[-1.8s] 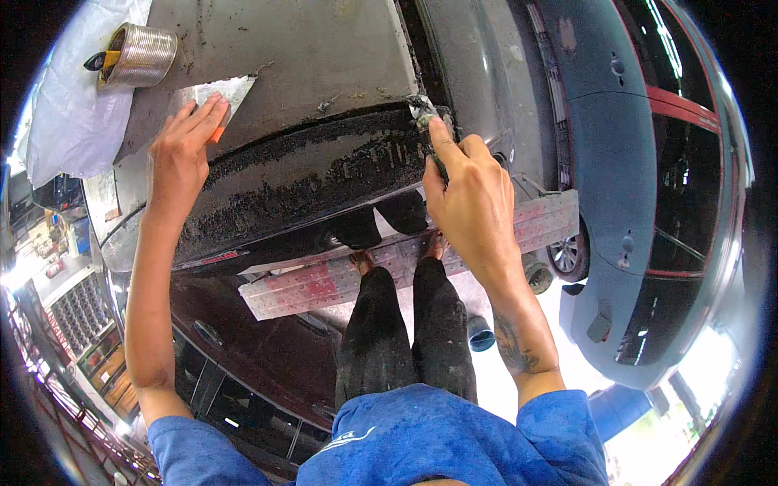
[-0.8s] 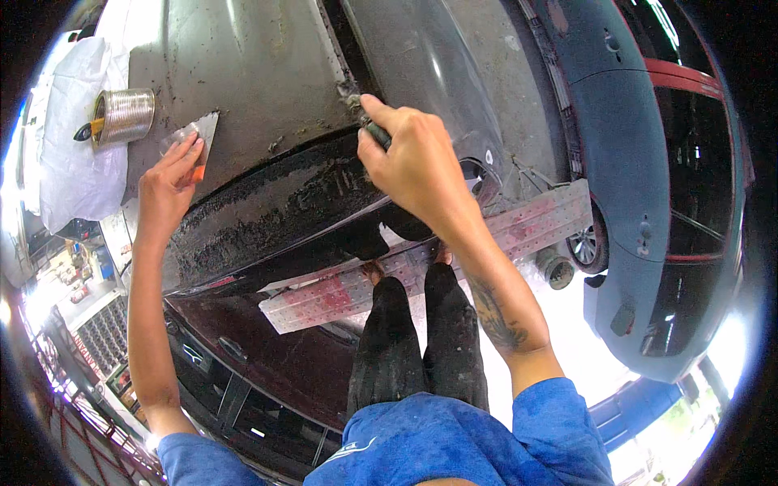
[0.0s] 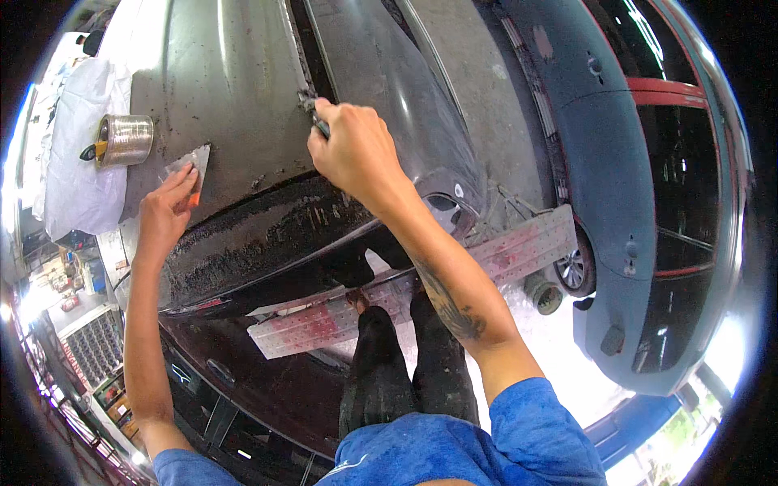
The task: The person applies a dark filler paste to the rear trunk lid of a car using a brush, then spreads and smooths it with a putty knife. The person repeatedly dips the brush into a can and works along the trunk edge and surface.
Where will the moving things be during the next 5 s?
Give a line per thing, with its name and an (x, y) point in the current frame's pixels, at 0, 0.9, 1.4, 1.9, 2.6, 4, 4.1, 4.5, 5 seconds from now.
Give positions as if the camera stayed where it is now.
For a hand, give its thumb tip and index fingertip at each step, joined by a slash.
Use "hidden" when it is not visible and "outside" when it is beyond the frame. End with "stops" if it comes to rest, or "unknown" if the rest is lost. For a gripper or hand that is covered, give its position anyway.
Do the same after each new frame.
black-handled paint brush: (315, 114) (288, 23) (371, 174) (342, 141) (349, 167) (335, 151) (334, 143) (323, 114) (320, 122)
right hand: (319, 126)/(324, 117) (292, 38)/(299, 24) (375, 186)/(379, 164) (353, 153)/(357, 135) (349, 159)/(352, 145) (335, 149)/(339, 131) (333, 144)/(337, 127) (331, 141)/(331, 111) (326, 133)/(323, 106)

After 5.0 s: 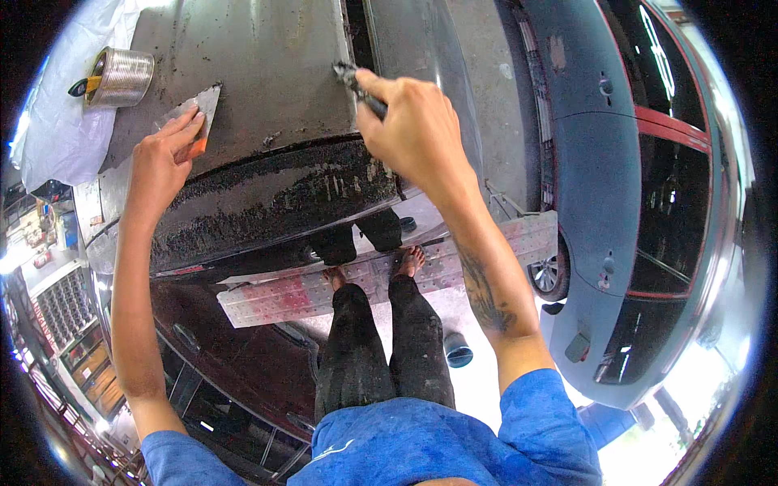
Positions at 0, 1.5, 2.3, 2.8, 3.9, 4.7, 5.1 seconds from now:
black-handled paint brush: (356, 85) (394, 141) (373, 127) (281, 138) (331, 128) (299, 136) (282, 144)
metal putty scraper with orange grip: (196, 118) (200, 122) (172, 119) (114, 212) (132, 280) (128, 285) (127, 294)
left hand: (183, 151)/(201, 112) (184, 153)/(205, 113) (158, 136)/(169, 107) (111, 219)/(106, 194) (140, 312)/(127, 289) (135, 318)/(125, 298) (135, 322)/(124, 306)
right hand: (362, 98)/(361, 69) (396, 153)/(387, 111) (404, 148)/(366, 118) (342, 145)/(296, 132) (370, 143)/(324, 133) (350, 153)/(296, 149) (317, 156)/(265, 154)

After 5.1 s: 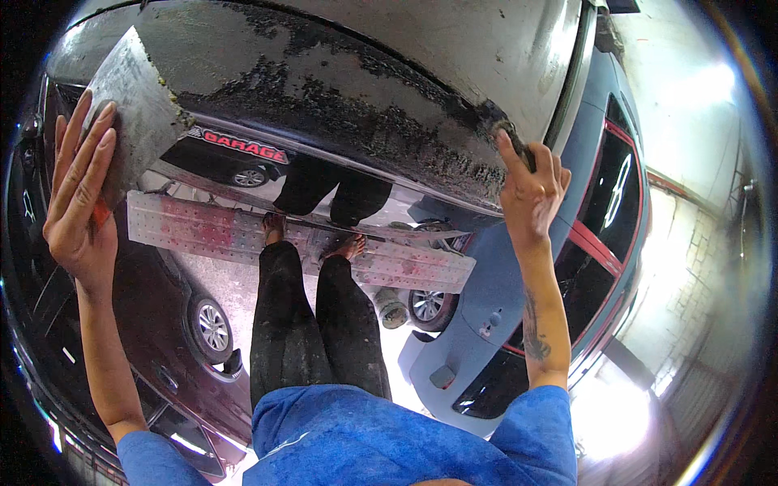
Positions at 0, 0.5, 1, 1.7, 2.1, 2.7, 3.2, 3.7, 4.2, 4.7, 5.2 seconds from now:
black-handled paint brush: (503, 130) (455, 84) (462, 91) (413, 53) (359, 22) (332, 12) outside outside outside outside outside
metal putty scraper with orange grip: (136, 109) (138, 127) (103, 156) (79, 184) (77, 194) (77, 203) (76, 214) (75, 219) (69, 241) (73, 250) (77, 264)
left hand: (109, 173)/(119, 127) (113, 194)/(116, 143) (102, 228)/(93, 176) (90, 257)/(81, 201) (82, 254)/(76, 208) (83, 244)/(75, 219) (80, 257)/(75, 226) (80, 266)/(74, 234) (82, 276)/(70, 250) (83, 286)/(78, 261) (89, 286)/(79, 271)
right hand: (513, 158)/(492, 124) (494, 141)/(468, 107) (475, 122)/(444, 84) (432, 83)/(388, 43) (391, 62)/(343, 26) (364, 39)/(311, 11) (311, 14)/(267, 0) outside outside outside outside

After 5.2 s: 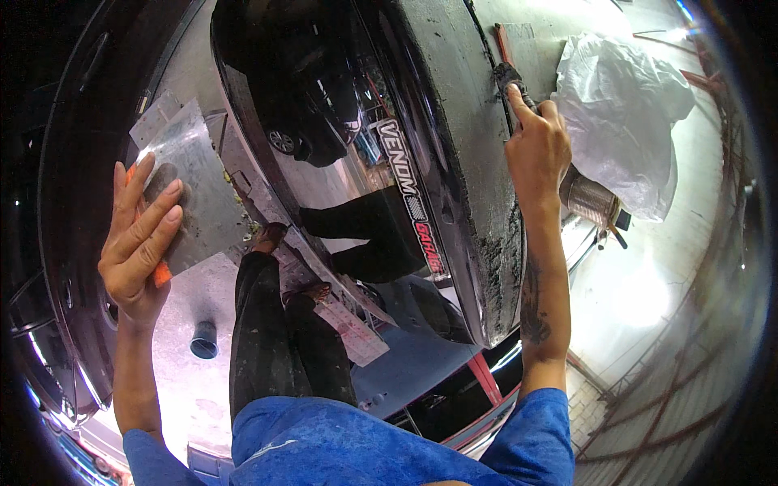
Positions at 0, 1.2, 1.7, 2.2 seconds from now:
black-handled paint brush: (512, 85) (486, 20) (484, 12) outside
metal putty scraper with orange grip: (190, 192) (166, 209) (151, 199) (136, 191)
left hand: (188, 236)/(194, 209) (161, 248)/(166, 223) (151, 264)/(152, 224) (132, 232)/(140, 216)
right hand: (525, 123)/(514, 84) (503, 58)/(490, 20) (495, 39)/(482, 7) (476, 4)/outside

